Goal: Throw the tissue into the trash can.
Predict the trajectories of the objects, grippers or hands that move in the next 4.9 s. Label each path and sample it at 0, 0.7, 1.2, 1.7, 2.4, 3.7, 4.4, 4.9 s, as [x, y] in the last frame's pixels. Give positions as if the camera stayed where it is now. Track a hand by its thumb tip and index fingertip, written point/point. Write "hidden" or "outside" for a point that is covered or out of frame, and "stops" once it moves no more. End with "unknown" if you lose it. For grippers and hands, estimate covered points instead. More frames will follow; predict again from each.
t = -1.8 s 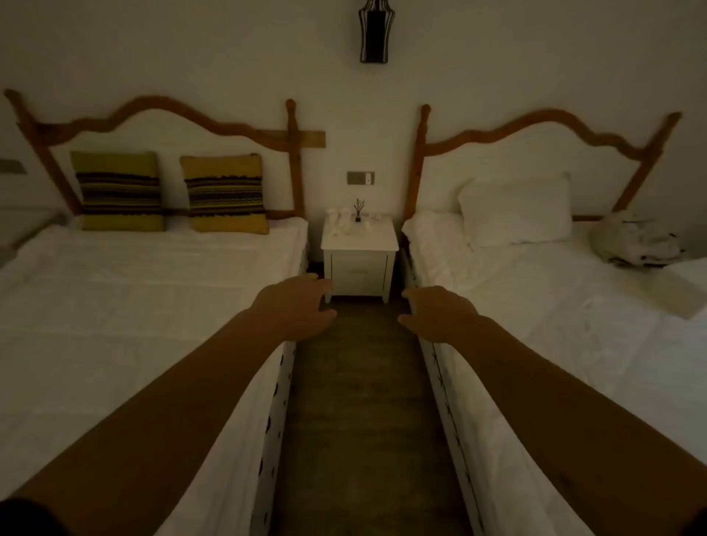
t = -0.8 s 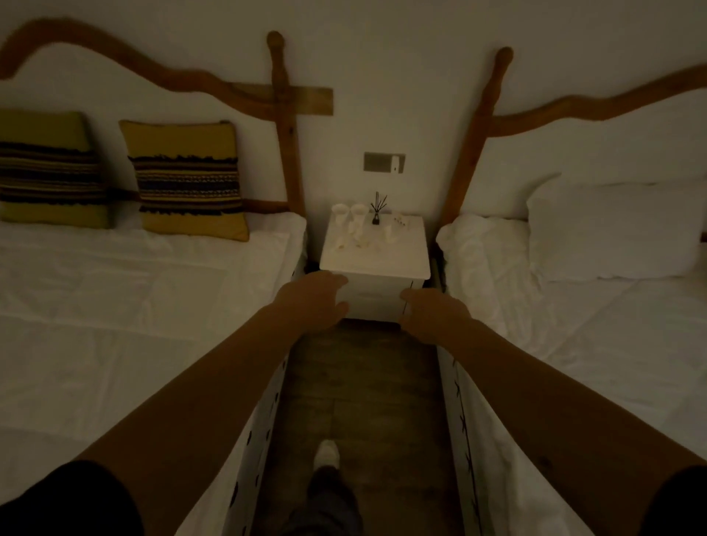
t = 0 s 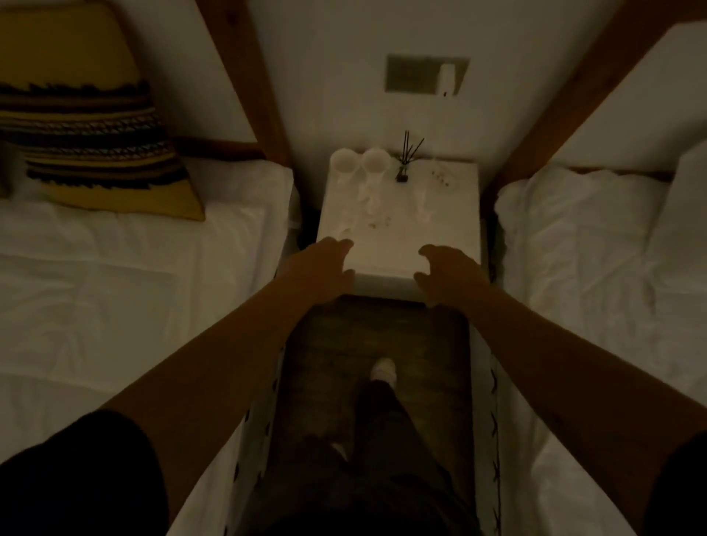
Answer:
crumpled white tissues: [370, 200] [370, 200] [370, 204] [368, 207] [411, 169] outside hidden hidden
left hand: [353, 266]/[347, 235] [351, 230]/[353, 212] [364, 214]/[365, 193] [363, 212]/[361, 208] [418, 182]/[414, 163] outside unknown
right hand: [414, 271]/[422, 245] [409, 219]/[417, 198] [398, 209]/[394, 197] [366, 206]/[369, 200] [410, 169]/[415, 166] outside unknown

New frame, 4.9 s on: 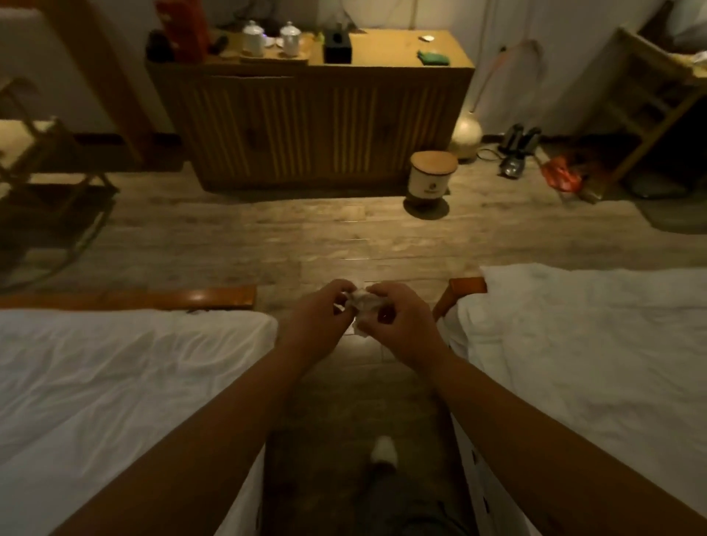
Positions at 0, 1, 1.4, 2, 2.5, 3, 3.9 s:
crumpled white tissues: [363, 304] [430, 113] [436, 91] [461, 76] [452, 105] [446, 130] hidden
left hand: [355, 306]/[356, 290] [426, 114]/[427, 111] [431, 89]/[434, 88] [457, 73]/[461, 72] [450, 104]/[453, 104] [439, 130]/[437, 131] [409, 79]/[405, 72]
right hand: [357, 321]/[366, 290] [430, 118]/[432, 109] [437, 94]/[438, 87] [465, 81]/[463, 76] [455, 107]/[454, 108] [441, 135]/[446, 137] [418, 87]/[418, 85]

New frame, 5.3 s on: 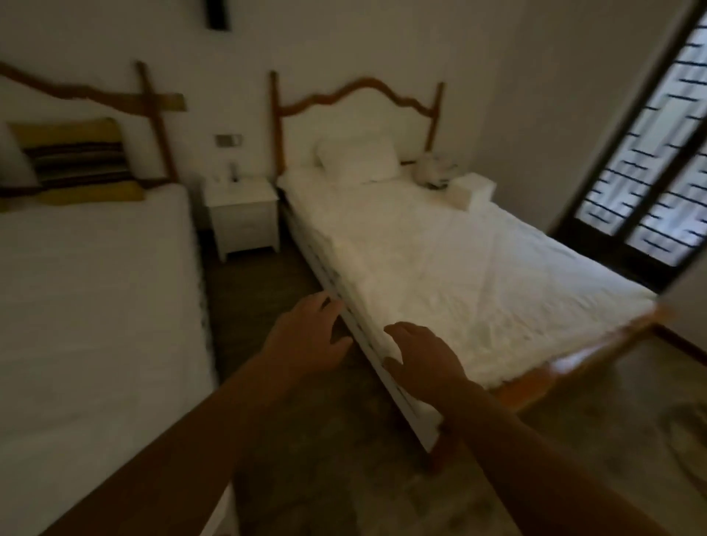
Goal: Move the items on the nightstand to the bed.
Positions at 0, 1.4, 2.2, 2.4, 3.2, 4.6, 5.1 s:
white mug: [210, 182] [210, 182] [210, 182] [210, 182] [210, 182] [153, 193] [123, 236]
left hand: [352, 335]/[340, 293] [236, 158]/[222, 146] [214, 135]/[204, 129] [210, 134]/[202, 129] [204, 170]/[197, 166] [162, 185]/[144, 185] [136, 226]/[115, 227]
right hand: [382, 355]/[383, 324] [252, 171]/[251, 159] [226, 141]/[225, 135] [221, 142]/[221, 137] [207, 171]/[207, 165] [160, 193]/[148, 182] [133, 229]/[112, 223]

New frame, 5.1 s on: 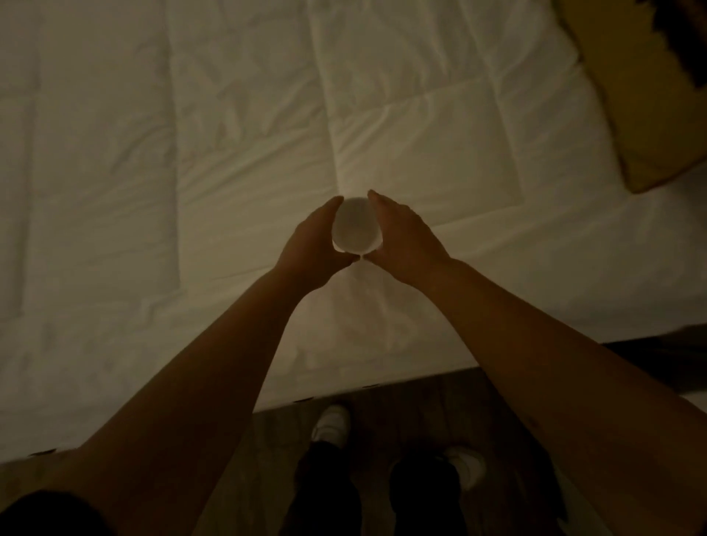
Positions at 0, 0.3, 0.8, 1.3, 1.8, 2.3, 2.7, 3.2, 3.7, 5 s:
white mug: [357, 225] [350, 237] hidden hidden hidden hidden [337, 230] stops
white mug: outside outside outside outside outside outside outside [420, 228] [415, 232] hidden
left hand: [364, 257]/[346, 204] [356, 267]/[332, 211] [423, 251]/[387, 168] outside outside outside outside [432, 261]/[401, 198] [422, 267]/[401, 196] outside
right hand: [358, 251]/[374, 188] [345, 263]/[360, 201] [411, 260]/[442, 199] outside outside outside outside [430, 247]/[441, 196] [417, 256]/[431, 196] outside

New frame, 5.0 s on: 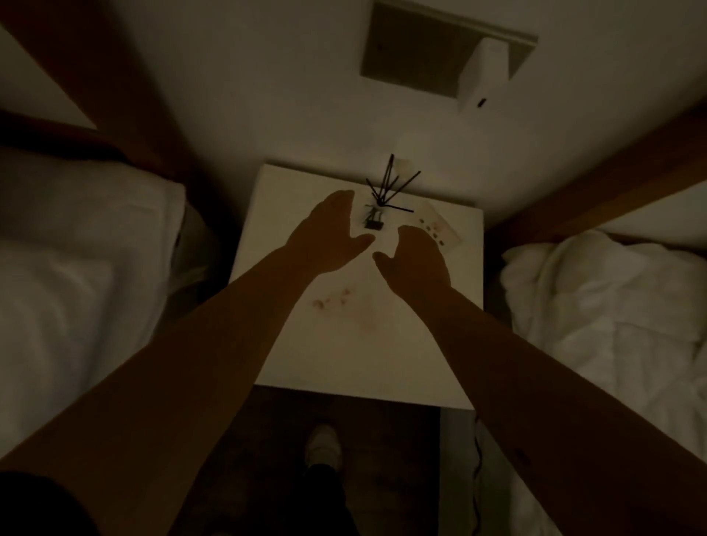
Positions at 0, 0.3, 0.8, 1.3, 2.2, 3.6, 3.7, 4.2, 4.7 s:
reed diffuser with black sticks: [377, 211] [377, 211] [367, 217] [165, 231] outside outside stops
small printed sign card: [436, 229] [436, 229] [436, 229] [436, 229] [436, 229] [436, 229] [436, 229] [440, 237] [296, 229]
left hand: [370, 233]/[344, 188] [376, 233]/[363, 196] [373, 223]/[365, 215] [174, 242]/[161, 229] outside [260, 265]/[229, 215] [336, 260]/[315, 212] [426, 234]/[439, 205] [275, 235]/[274, 228]
right hand: [376, 251]/[404, 226] [381, 240]/[399, 207] [381, 224]/[373, 222] [178, 239]/[173, 234] outside [267, 268]/[279, 225] [341, 259]/[356, 220] [442, 252]/[453, 232] [309, 231]/[311, 224]

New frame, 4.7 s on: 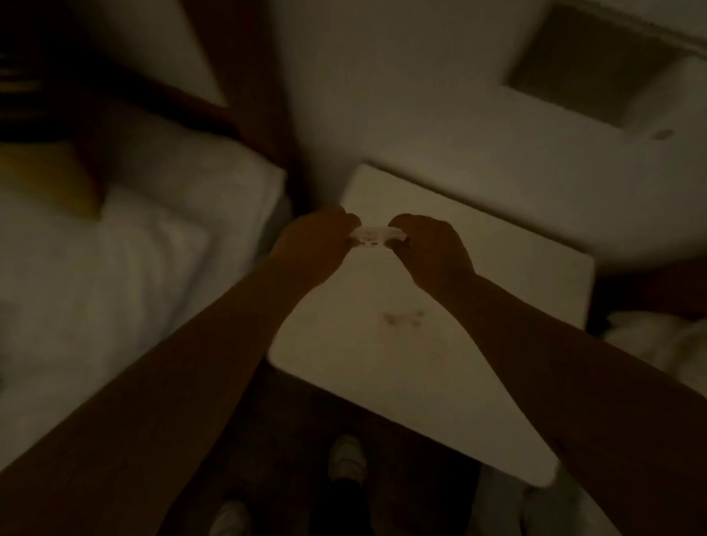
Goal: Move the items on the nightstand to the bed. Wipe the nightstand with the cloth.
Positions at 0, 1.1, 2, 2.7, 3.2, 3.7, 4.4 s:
small printed sign card: [377, 235] [4, 311] hidden hidden hidden hidden hidden
left hand: [354, 237]/[353, 230] outside outside unknown
right hand: [390, 240]/[393, 233] [39, 302]/[42, 285] outside unknown

